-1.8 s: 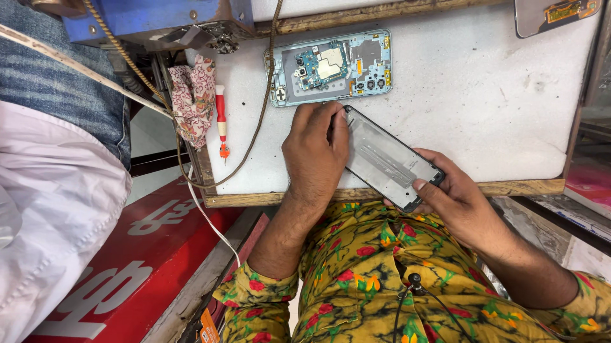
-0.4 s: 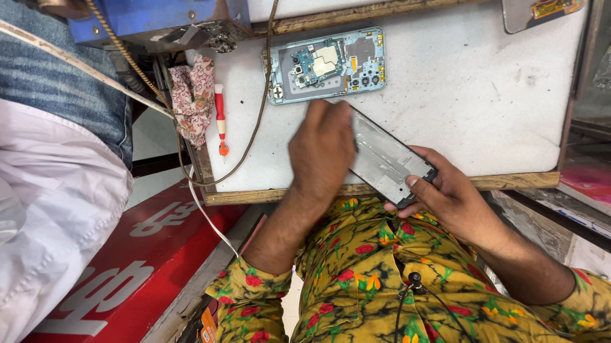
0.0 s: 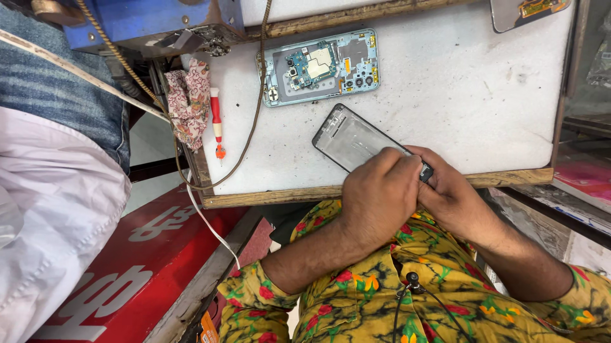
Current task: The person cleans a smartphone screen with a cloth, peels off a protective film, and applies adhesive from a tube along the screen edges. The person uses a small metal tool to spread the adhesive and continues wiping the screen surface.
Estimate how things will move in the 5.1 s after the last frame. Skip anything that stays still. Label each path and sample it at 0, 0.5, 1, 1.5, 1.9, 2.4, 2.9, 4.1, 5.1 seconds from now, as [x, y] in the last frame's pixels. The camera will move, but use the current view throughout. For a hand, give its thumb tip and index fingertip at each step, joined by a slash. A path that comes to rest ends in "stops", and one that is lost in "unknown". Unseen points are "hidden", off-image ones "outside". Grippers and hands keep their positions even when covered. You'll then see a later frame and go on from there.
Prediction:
black-edged grey phone frame: [370, 153] [374, 151] [360, 125] [360, 121] [362, 120] [357, 119] [357, 122] [342, 129] [341, 132]
left hand: [412, 172]/[409, 162] [320, 121]/[316, 114] [351, 113]/[347, 102] [352, 76]/[346, 65] [354, 75]/[349, 66] [403, 112]/[404, 96] [346, 128]/[342, 117] [379, 102]/[371, 102] [380, 108]/[373, 106]
right hand: [407, 182]/[401, 150] [408, 182]/[400, 153] [380, 124]/[376, 91] [378, 121]/[376, 95] [380, 123]/[380, 94] [385, 122]/[386, 98] [392, 127]/[390, 96] [384, 129]/[376, 93] [384, 129]/[377, 94]

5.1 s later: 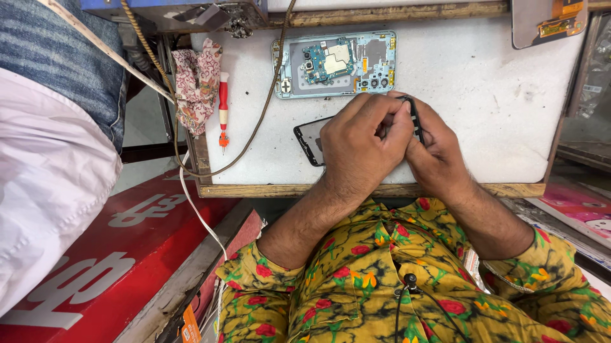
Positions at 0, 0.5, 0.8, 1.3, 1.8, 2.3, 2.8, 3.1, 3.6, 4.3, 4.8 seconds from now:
black-edged grey phone frame: [359, 131] [358, 131] [355, 133] [356, 139] [356, 137] [355, 138] [356, 138] [354, 137] [353, 142] [355, 138] [371, 120]
left hand: [404, 110]/[398, 107] [401, 110]/[396, 107] [389, 128]/[389, 117] [338, 138]/[330, 129] [404, 146]/[398, 136] [405, 145]/[401, 134] [404, 145]/[400, 134] [404, 141]/[397, 134] [318, 112]/[312, 116] [364, 131]/[362, 127] [318, 137]/[314, 135]
right hand: [399, 132]/[395, 97] [401, 134]/[395, 99] [401, 139]/[401, 104] [399, 147]/[384, 117] [397, 155]/[389, 116] [395, 158]/[388, 117] [396, 157]/[389, 117] [395, 157]/[387, 117] [391, 159]/[381, 123] [394, 159]/[386, 122] [408, 159]/[409, 122]

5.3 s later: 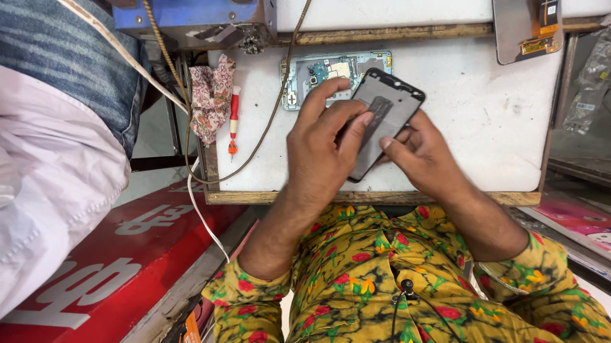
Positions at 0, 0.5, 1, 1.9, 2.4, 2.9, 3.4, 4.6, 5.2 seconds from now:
black-edged grey phone frame: [374, 124] [372, 125] [370, 128] [373, 129] [359, 138] [360, 139] [359, 139] [364, 130] [391, 141]
left hand: [369, 119]/[363, 111] [403, 105]/[397, 92] [415, 115]/[414, 102] [308, 143]/[302, 137] [387, 130]/[387, 116] [400, 128]/[398, 114] [399, 117]/[394, 104] [243, 104]/[239, 96] [224, 121]/[212, 109]
right hand: [385, 143]/[384, 112] [382, 148]/[386, 120] [383, 152]/[388, 139] [415, 127]/[402, 101] [398, 136]/[387, 116] [392, 136]/[388, 119] [392, 139]/[391, 115] [399, 134]/[396, 110] [422, 145]/[425, 120]

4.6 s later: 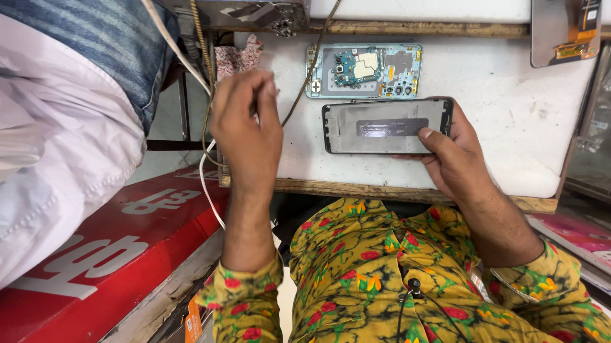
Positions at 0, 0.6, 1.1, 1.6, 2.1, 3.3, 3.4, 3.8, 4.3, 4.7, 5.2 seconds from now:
black-edged grey phone frame: [387, 126] [412, 139] [404, 140] [407, 139] [410, 139] [426, 136] [425, 131] [408, 120] [429, 152] [493, 195] [406, 124]
pink floral cloth: [237, 61] [236, 69] [468, 109] [319, 103] [438, 146] [251, 72] [250, 80] stops
left hand: [271, 86]/[268, 78] [247, 104]/[236, 90] [430, 128]/[443, 110] [307, 123]/[306, 108] [446, 171]/[456, 154] [269, 98]/[260, 72] [304, 121]/[296, 92] [352, 136]/[349, 108] [369, 188]/[360, 146] [393, 222]/[398, 170] [345, 138]/[348, 115]
right hand: [423, 132]/[422, 107] [444, 146]/[450, 120] [439, 148]/[435, 125] [444, 147]/[443, 117] [477, 135]/[448, 108] [505, 124]/[464, 100] [502, 128]/[466, 102] [468, 134]/[463, 103] [513, 147]/[492, 126] [606, 206]/[573, 171] [480, 133]/[479, 99]

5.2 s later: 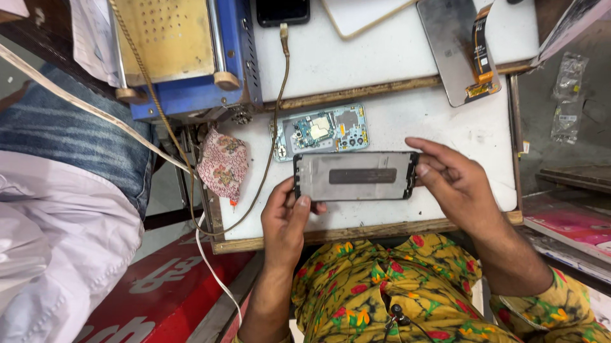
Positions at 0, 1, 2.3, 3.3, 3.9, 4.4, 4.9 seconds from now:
black-edged grey phone frame: [355, 176] [361, 177] [369, 179] [391, 199] [387, 171] stops
pink floral cloth: [222, 165] [222, 165] [222, 165] [222, 165] [365, 152] [368, 143] [367, 142]
left hand: [306, 199]/[305, 177] [314, 196]/[314, 178] [321, 205]/[323, 189] [340, 200]/[336, 178] [338, 169]/[340, 155] [353, 152]/[356, 134] [357, 145]/[354, 136]
right hand: [419, 172]/[411, 144] [413, 158]/[403, 143] [426, 148]/[413, 136] [413, 151]/[351, 156] [399, 125]/[360, 132] [421, 135]/[366, 145] [407, 147]/[369, 153]

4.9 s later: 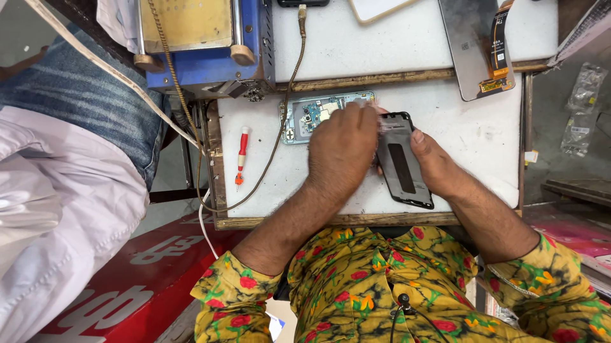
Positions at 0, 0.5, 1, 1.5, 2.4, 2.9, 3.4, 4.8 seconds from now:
black-edged grey phone frame: [401, 160] [397, 162] [402, 160] [416, 135] [419, 132] [419, 143] [418, 139] [390, 188]
pink floral cloth: [380, 128] [380, 130] [379, 128] [378, 147] [437, 175] [378, 156] [376, 163] [215, 117]
left hand: [371, 127]/[369, 118] [373, 122]/[371, 114] [379, 123]/[376, 107] [387, 182]/[390, 164] [434, 195]/[438, 183] [375, 172]/[379, 157] [375, 194]/[388, 185] [354, 204]/[357, 153]
right hand: [420, 135]/[381, 142] [407, 140]/[375, 131] [416, 137]/[380, 134] [445, 104]/[408, 81] [459, 93]/[415, 79] [455, 102]/[411, 87] [462, 97]/[419, 79] [401, 147]/[354, 138]

